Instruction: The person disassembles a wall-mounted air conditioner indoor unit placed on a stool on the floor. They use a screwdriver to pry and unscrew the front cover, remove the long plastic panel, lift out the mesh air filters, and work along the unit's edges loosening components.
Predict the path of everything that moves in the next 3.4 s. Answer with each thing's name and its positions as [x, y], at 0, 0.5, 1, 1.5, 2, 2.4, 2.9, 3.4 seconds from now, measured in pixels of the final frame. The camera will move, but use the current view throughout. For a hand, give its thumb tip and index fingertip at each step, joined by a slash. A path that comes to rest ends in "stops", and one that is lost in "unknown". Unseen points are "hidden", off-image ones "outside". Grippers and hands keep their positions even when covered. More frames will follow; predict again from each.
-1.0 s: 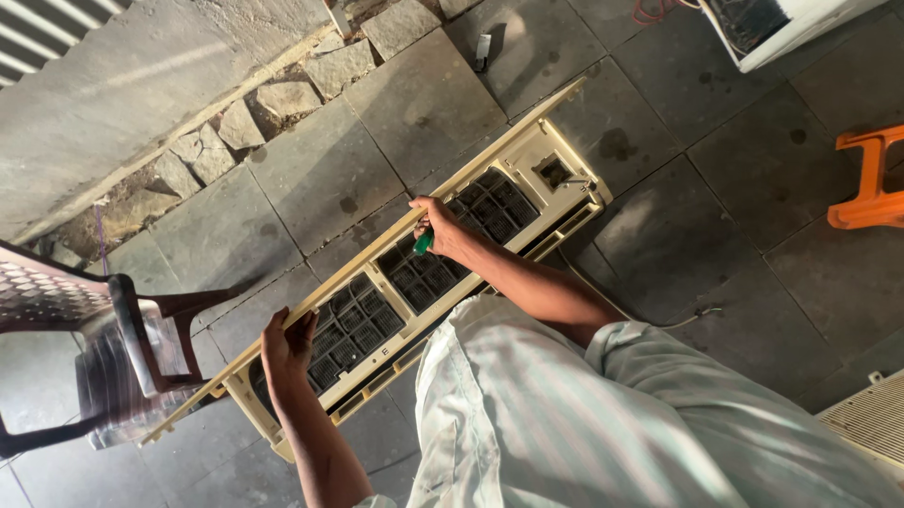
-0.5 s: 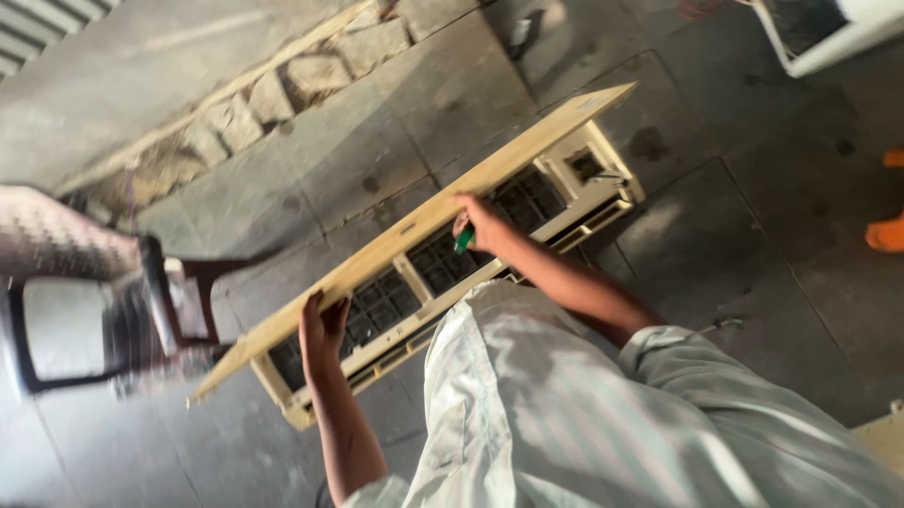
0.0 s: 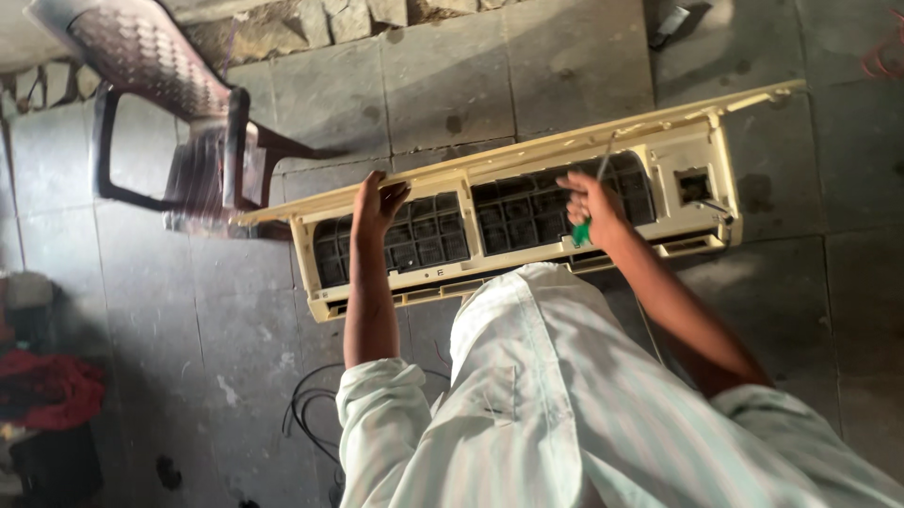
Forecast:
green-handled screwdriver: [592, 198] [537, 145] [509, 139] [497, 132] [490, 145] [490, 139] [488, 140] [482, 163]
long cream air conditioner front cover: [501, 158] [488, 157] [479, 163] [439, 161] [440, 160] [441, 164] [455, 164] [467, 167]
left hand: [380, 161]/[391, 164] [381, 152]/[394, 158] [378, 191]/[385, 188] [314, 210]/[299, 207] [319, 215]/[309, 217] [314, 217]/[304, 216] [396, 213]/[372, 205] [473, 186]/[460, 180]
right hand: [568, 170]/[556, 182] [529, 172]/[530, 145] [508, 153]/[518, 137] [499, 143]/[509, 132] [496, 147]/[498, 138] [495, 146]/[497, 136] [492, 148]/[494, 136] [480, 169]/[472, 150]

